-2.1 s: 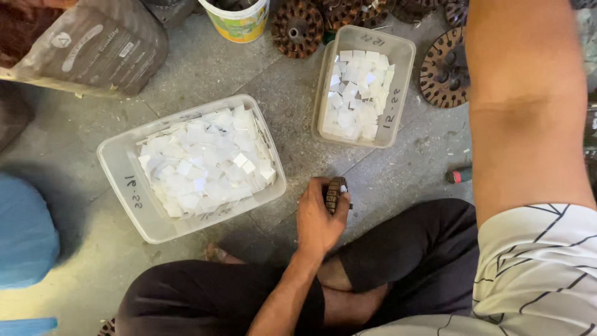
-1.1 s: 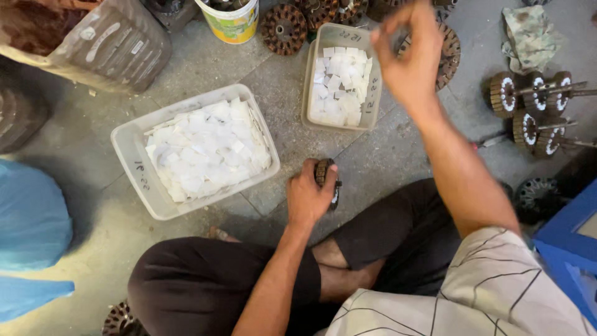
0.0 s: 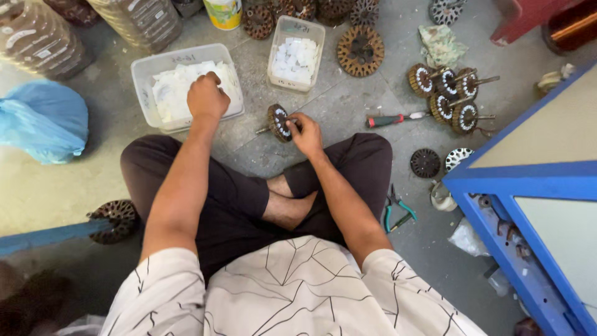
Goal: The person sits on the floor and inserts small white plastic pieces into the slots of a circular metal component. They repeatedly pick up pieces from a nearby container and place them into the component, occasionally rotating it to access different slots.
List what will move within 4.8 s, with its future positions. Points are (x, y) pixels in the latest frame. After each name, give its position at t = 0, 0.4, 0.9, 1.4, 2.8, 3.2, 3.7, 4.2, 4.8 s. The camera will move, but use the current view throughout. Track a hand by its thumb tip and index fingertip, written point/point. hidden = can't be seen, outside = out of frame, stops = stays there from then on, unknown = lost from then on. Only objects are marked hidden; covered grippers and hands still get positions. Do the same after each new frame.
small white plastic piece: hidden hidden hidden (213, 94) (282, 122) (277, 128) (283, 119) stops
left hand: (219, 89)/(219, 81) (204, 94)/(203, 91) (203, 97)/(200, 92) (221, 92)/(218, 87) (279, 125)/(277, 122) (272, 130)/(270, 127) (271, 114)/(269, 111) (274, 116)/(271, 114) (275, 119)/(272, 115)

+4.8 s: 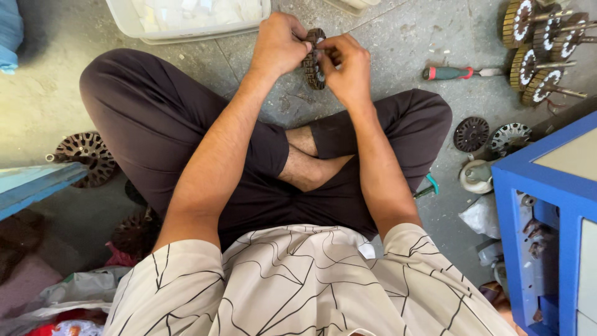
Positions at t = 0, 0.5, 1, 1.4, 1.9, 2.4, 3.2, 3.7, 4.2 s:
slotted metal stator with white-lined slots: (315, 59) (315, 60) (319, 56) (354, 49) (363, 46) (480, 36) stops
dark slotted metal stator with shaft: (86, 160) (86, 160) (86, 160) (86, 160) (86, 160) hidden hidden (46, 68) (294, 35)
left hand: (308, 44)/(305, 37) (308, 47)/(305, 42) (310, 47)/(308, 38) (322, 55)/(324, 40) (295, 59)/(294, 52) (82, 132)/(59, 113) (93, 135)/(87, 137) outside outside
right hand: (322, 56)/(322, 44) (320, 56)/(321, 54) (308, 80)/(328, 31) (358, 61)/(378, 31) (368, 37)/(371, 32) (455, 29)/(481, 9) (410, 60)/(412, 56) (403, 66)/(404, 64) (336, 48)/(327, 46)

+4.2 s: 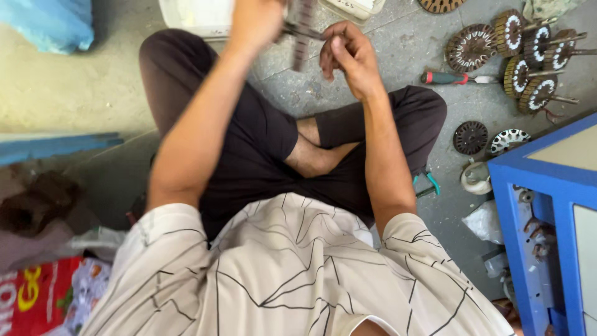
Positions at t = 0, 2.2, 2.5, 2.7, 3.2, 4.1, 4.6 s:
dark slotted metal stator with shaft: (301, 31) hidden hidden (291, 42) (349, 12) stops
handful of white plastic pieces: hidden hidden hidden outside (361, 61) (374, 50) (366, 53)
small white plastic piece: hidden hidden hidden hidden hidden (349, 33) (340, 41)
left hand: (280, 0)/outside (347, 45)/(340, 51) (348, 33)/(335, 37) (329, 12)/(323, 10) (358, 55)/(359, 46) (346, 29)/(344, 26) (336, 40)/(335, 37)

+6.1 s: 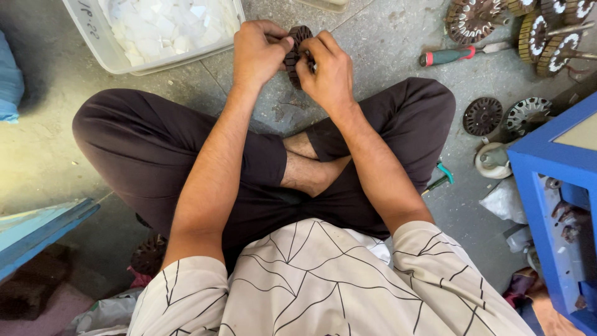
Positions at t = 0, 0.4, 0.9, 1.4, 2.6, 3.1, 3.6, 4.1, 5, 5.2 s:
handful of white plastic pieces: hidden (333, 59) (325, 60) (329, 62) (342, 47) (345, 50) (346, 48) (340, 56) (330, 56) (329, 56)
small white plastic piece: hidden hidden hidden hidden (301, 31) (315, 32) (316, 34) (309, 48) stops
left hand: (289, 37)/(287, 36) (286, 41)/(286, 35) (280, 58)/(284, 37) (321, 60)/(322, 48) (299, 26)/(299, 20) (312, 33)/(309, 29) (313, 37)/(310, 33) (305, 48)/(302, 46) (298, 37)/(297, 39) (295, 37)/(297, 37)
right hand: (304, 57)/(304, 48) (309, 56)/(311, 47) (301, 56)/(304, 50) (342, 16)/(312, 29) (314, 41)/(324, 32) (321, 34)/(326, 30) (322, 35)/(327, 32) (314, 47)/(317, 42) stops

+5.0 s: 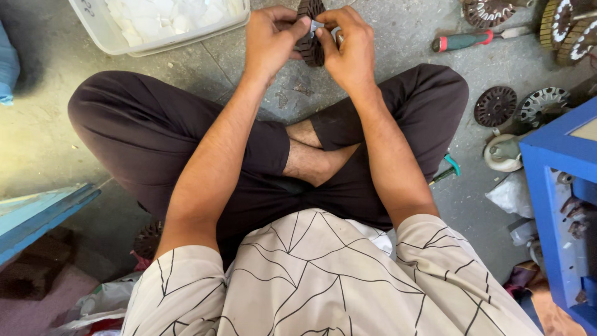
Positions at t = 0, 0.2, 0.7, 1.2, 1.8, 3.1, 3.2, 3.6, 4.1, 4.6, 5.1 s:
handful of white plastic pieces: (338, 38) (336, 38) (340, 35) (343, 32) (339, 32) (353, 26) (355, 25) (356, 25) (349, 31) (340, 33) (342, 33)
small white plastic piece: hidden hidden hidden hidden hidden (321, 6) (323, 5) (323, 10) (317, 23) stops
left hand: (304, 18)/(303, 20) (300, 18)/(303, 18) (301, 19)/(299, 12) (299, 30)/(299, 14) (293, 25)/(298, 4) (317, 8)/(314, 5) (318, 7)/(316, 2) (317, 12)/(317, 10) (314, 22)/(310, 19) (309, 13)/(305, 18) (304, 16)/(302, 15)
right hand: (321, 29)/(322, 19) (321, 26)/(321, 19) (319, 32)/(320, 15) (319, 30)/(320, 25) (317, 24)/(316, 21) (328, 10)/(330, 6) (330, 8)/(332, 5) (328, 13)/(333, 14) (321, 20)/(321, 11) (323, 23)/(325, 13) (324, 29)/(320, 24)

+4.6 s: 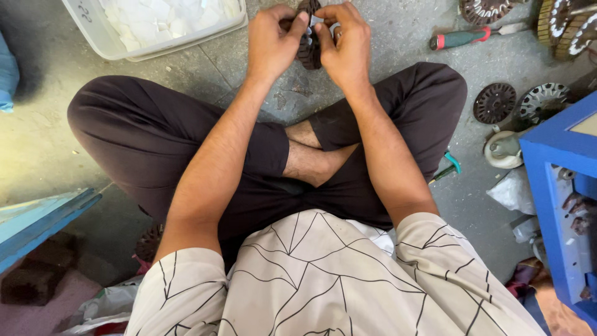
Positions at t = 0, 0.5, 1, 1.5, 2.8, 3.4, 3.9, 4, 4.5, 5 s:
handful of white plastic pieces: (336, 34) (338, 34) (341, 34) (343, 34) (334, 55) (339, 44) (344, 35) (347, 32) (352, 30) (347, 35)
small white plastic piece: hidden hidden hidden hidden hidden (317, 10) (313, 13) (315, 10) (322, 11) (314, 27)
left hand: (305, 14)/(301, 20) (300, 17)/(298, 17) (300, 18)/(297, 15) (291, 23)/(297, 15) (329, 46)/(324, 40) (313, 8)/(307, 11) (310, 10)/(312, 6) (310, 8)/(311, 7) (316, 12)/(314, 6) (311, 25)/(309, 25)
right hand: (319, 24)/(320, 15) (320, 30)/(316, 25) (315, 33)/(315, 20) (318, 31)/(319, 25) outside/(313, 4) (327, 15)/(328, 10) (313, 31)/(320, 18) (317, 21)/(322, 12) (324, 15)/(330, 10) (318, 27)/(324, 20)

